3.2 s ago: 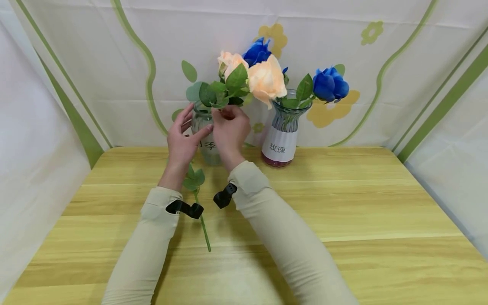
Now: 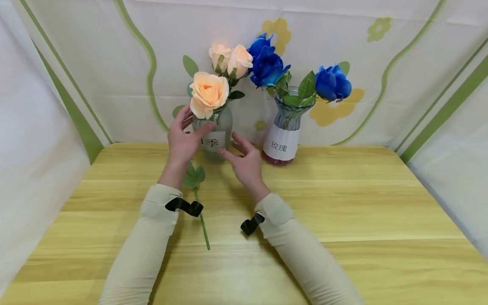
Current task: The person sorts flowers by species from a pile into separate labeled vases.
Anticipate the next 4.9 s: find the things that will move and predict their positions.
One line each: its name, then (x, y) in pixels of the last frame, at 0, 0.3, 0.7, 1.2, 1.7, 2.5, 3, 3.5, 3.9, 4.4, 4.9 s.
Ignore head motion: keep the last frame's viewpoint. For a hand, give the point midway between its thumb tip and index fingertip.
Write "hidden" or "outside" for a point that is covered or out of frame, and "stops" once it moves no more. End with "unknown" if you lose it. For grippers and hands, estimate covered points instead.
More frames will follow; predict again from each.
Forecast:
half-open peach rose with leafy stem: (194, 182) (194, 182) (194, 182) (194, 182) (194, 182) (194, 182) (194, 181) (196, 182) (196, 181) (185, 176) (167, 148)
left hand: (203, 109) (203, 109) (203, 109) (201, 113) (178, 151) (190, 194) (196, 199) (194, 202) (194, 201) (188, 195) (177, 169)

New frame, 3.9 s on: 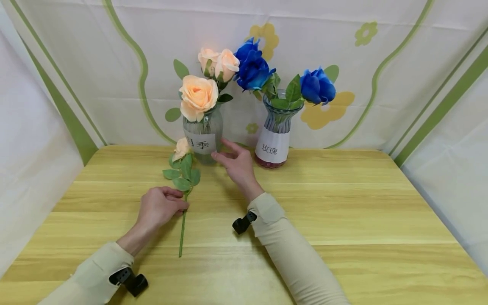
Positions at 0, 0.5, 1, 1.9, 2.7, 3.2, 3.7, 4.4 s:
half-open peach rose with leafy stem: (185, 183) (174, 178) (154, 150) (103, 102) (98, 77) (101, 60) (136, 66) (143, 71)
left hand: (184, 202) (178, 197) (166, 170) (144, 120) (156, 88) (156, 81) (177, 93) (179, 95)

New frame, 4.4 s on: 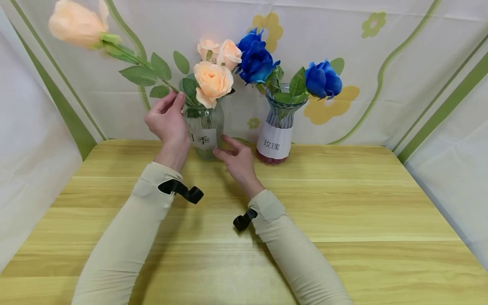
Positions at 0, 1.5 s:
half-open peach rose with leafy stem: (141, 64) (157, 69)
left hand: (179, 88) (165, 98)

